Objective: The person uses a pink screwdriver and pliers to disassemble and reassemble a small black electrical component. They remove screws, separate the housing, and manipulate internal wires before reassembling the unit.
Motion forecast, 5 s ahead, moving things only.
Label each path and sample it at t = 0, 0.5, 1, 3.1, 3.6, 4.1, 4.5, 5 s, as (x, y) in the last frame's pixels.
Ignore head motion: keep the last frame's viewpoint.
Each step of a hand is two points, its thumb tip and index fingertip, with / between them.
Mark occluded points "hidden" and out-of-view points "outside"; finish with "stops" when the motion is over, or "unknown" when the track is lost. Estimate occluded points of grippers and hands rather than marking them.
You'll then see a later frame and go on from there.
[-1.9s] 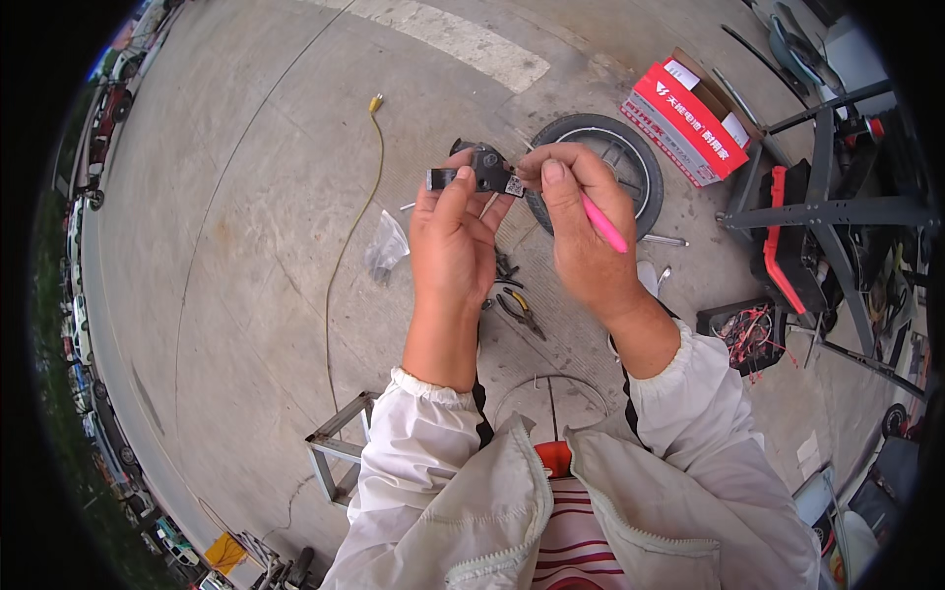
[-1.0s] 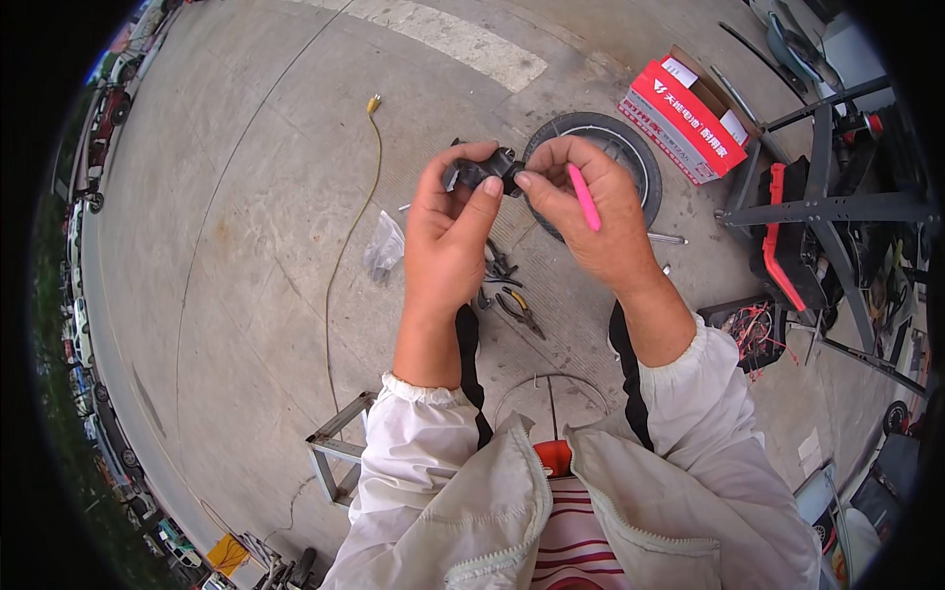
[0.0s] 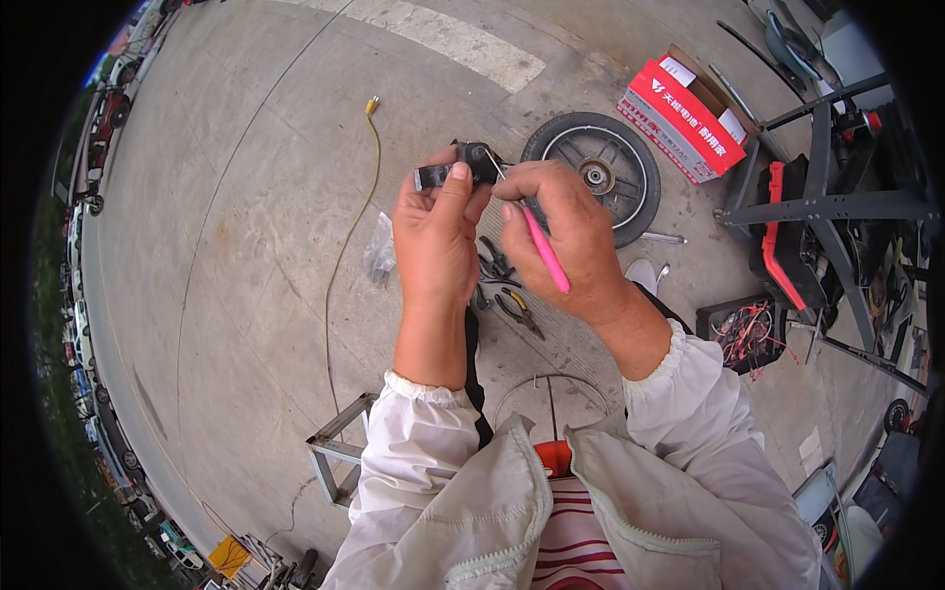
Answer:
black brake lever housing: (467, 165) (478, 163) (502, 178) hidden hidden hidden (326, 316) (331, 318)
pink screwdriver: (534, 233) (519, 239) (592, 206) hidden (576, 446) (556, 459) (553, 457) (554, 438)
left hand: (458, 165)/(459, 152) (468, 172)/(461, 164) (495, 182)/(487, 164) unknown
right hand: (508, 214)/(515, 189) (502, 215)/(504, 194) (546, 178)/(538, 174) unknown

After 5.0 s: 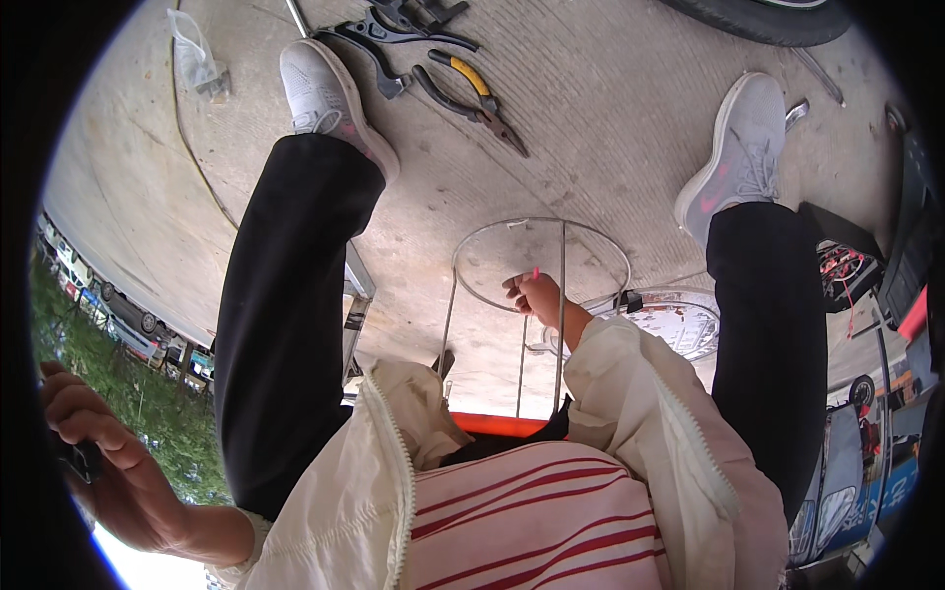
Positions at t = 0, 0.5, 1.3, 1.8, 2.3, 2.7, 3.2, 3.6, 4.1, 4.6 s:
black brake lever housing: (77, 457) (95, 442) (120, 509) (157, 556) (153, 554) (120, 514) hidden hidden hidden hidden
pink screwdriver: (534, 276) (531, 272) (573, 254) (518, 206) (511, 220) (512, 224) (520, 195) hidden hidden hidden
right hand: (515, 287)/(504, 284) (504, 278)/(494, 275) (555, 260)/(544, 255) (527, 204)/(523, 197) (523, 202)/(525, 199) (523, 206)/(525, 201) (531, 188)/(537, 175) unknown

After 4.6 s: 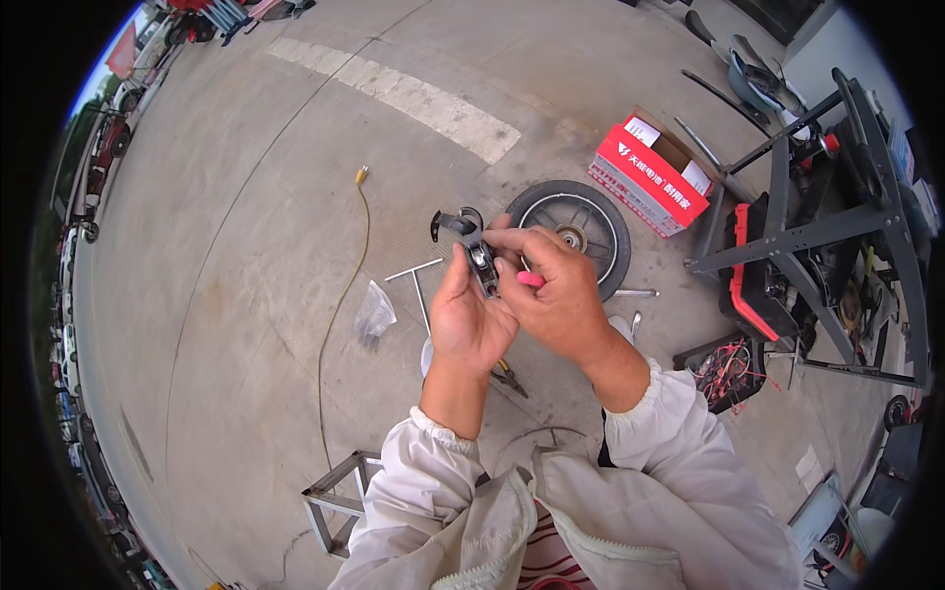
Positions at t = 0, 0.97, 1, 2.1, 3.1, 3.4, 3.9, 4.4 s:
black brake lever housing: (481, 264) (512, 280) (512, 280) (482, 275) (489, 281) (486, 274) (470, 270) (474, 273)
pink screwdriver: (530, 279) (564, 278) (564, 278) (549, 297) (573, 272) (585, 260) (557, 288) (537, 291)
left hand: (453, 247)/(502, 221) (478, 251)/(538, 260) (479, 251)/(538, 259) (451, 254)/(494, 257) (463, 256)/(494, 259) (501, 268)/(505, 260) (504, 268)/(488, 257) (512, 272)/(495, 262)
right hand: (506, 268)/(497, 236) (538, 288)/(543, 271) (538, 288)/(542, 271) (515, 289)/(514, 252) (528, 263)/(525, 256) (539, 257)/(530, 255) (525, 279)/(526, 252) (526, 287)/(525, 257)

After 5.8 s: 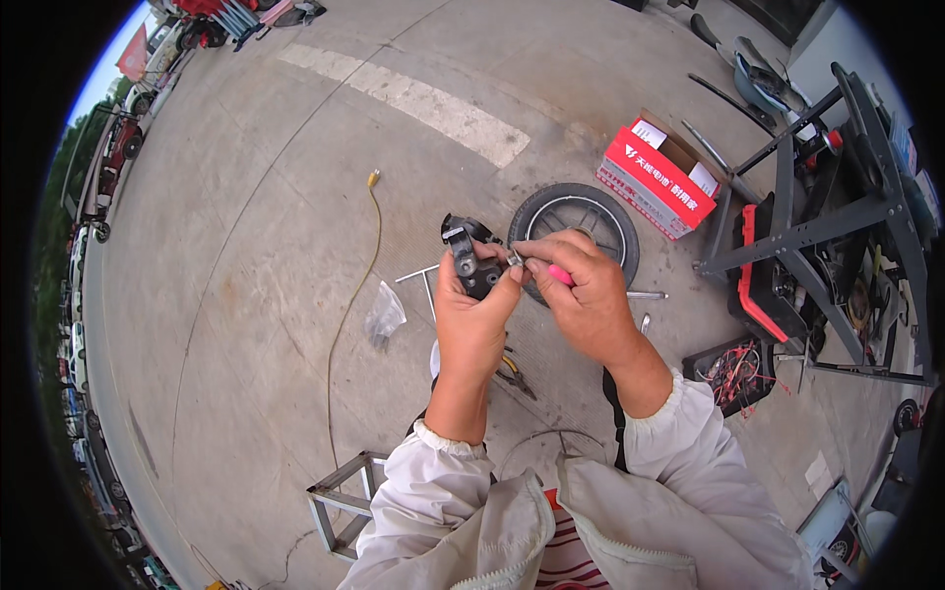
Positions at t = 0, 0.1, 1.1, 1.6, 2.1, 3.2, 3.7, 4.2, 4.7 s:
pink screwdriver: (558, 274) (558, 276) (536, 283) (554, 278) (538, 291) (542, 273) (548, 271) (536, 283) (552, 277)
right hand: (539, 270)/(525, 245) (539, 271)/(525, 245) (523, 280)/(528, 255) (527, 271)/(525, 258) (529, 284)/(521, 242) (527, 283)/(536, 260) (528, 278)/(540, 260) (531, 285)/(533, 273) (536, 285)/(539, 274)

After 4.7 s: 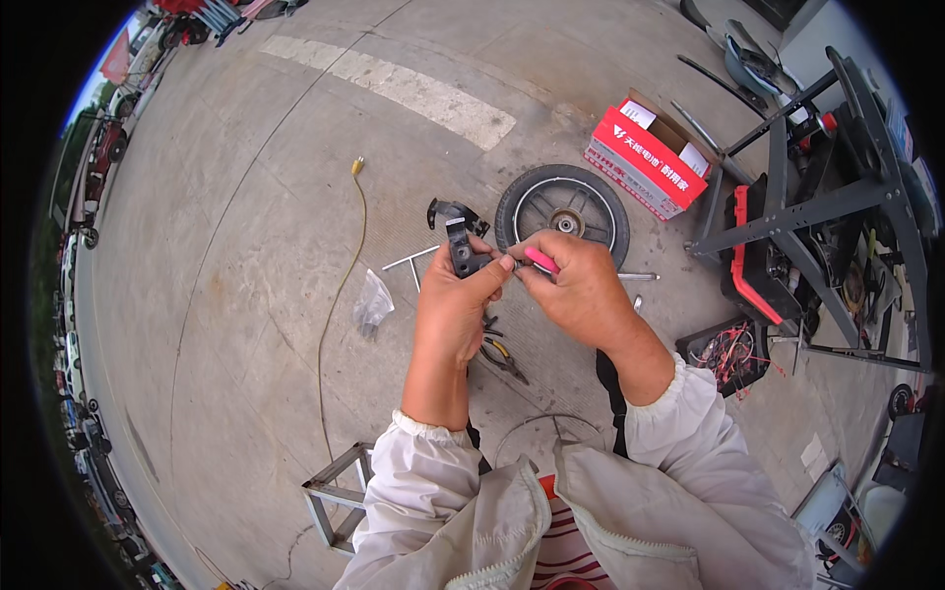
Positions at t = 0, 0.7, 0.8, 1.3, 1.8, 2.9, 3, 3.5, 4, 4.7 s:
black brake lever housing: (465, 252) (468, 259) (445, 261) (456, 258) (465, 259) (460, 273) (451, 283) (456, 282) (456, 278) (491, 273)
pink screwdriver: (540, 260) (565, 259) (603, 221) (560, 238) (649, 203) (531, 279) (521, 295) (535, 268) (534, 275) (539, 275)
small metal spring insert: hidden (519, 270) (496, 272) (495, 255) hidden (499, 278) (489, 288) hidden hidden hidden
left hand: (508, 257)/(485, 248) (511, 274)/(486, 249) (494, 272)/(472, 248) (483, 254)/(476, 245) (476, 238)/(476, 241) (427, 246)/(475, 219) (418, 255)/(464, 224) (425, 256)/(466, 221) (430, 253)/(469, 223) (463, 238)/(519, 223)
right hand: (524, 268)/(527, 257) (538, 259)/(541, 248) (560, 237)/(554, 232) (529, 238)/(532, 253) (647, 182)/(642, 177) (516, 284)/(505, 259) (509, 298)/(495, 271) (507, 275)/(506, 267) (518, 279)/(513, 260) (523, 275)/(528, 259)

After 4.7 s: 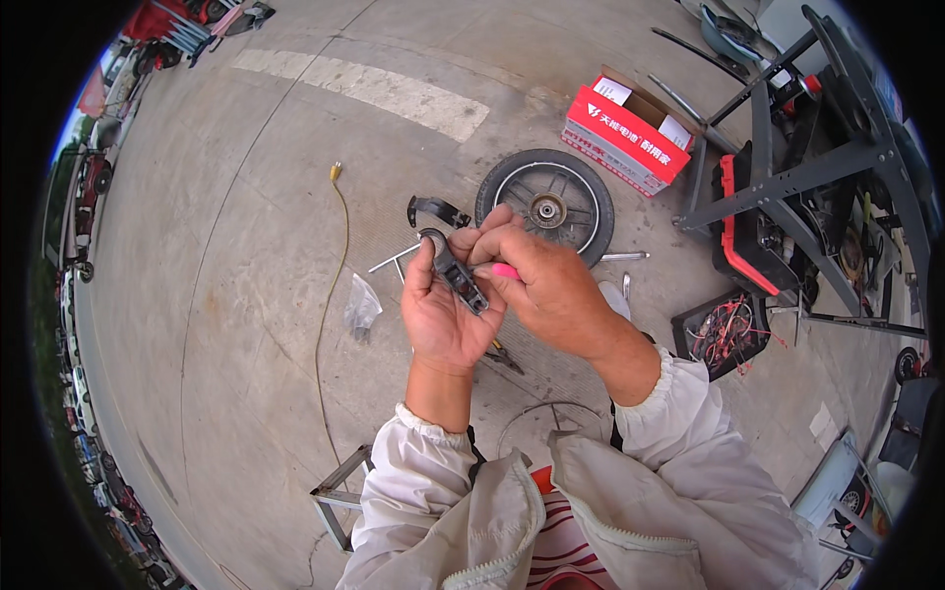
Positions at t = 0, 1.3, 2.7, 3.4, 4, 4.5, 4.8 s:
black brake lever housing: (453, 273) (447, 264) (466, 259) (463, 262) (457, 258) (437, 252) (420, 252)
pink screwdriver: (502, 271) (528, 253) (541, 237) (540, 236) (539, 237) (550, 223) (515, 218)
left hand: (423, 240)/(477, 219) (430, 262)/(455, 230) (455, 252)/(471, 233) (453, 255)/(468, 237) (446, 252)/(460, 235) (433, 248)/(440, 233) (418, 259)/(423, 252)
right hand: (485, 273)/(489, 256) (493, 256)/(486, 239) (495, 252)/(489, 247) (492, 256)/(484, 246) (493, 254)/(474, 243) (504, 225)/(489, 217) (498, 229)/(493, 233)

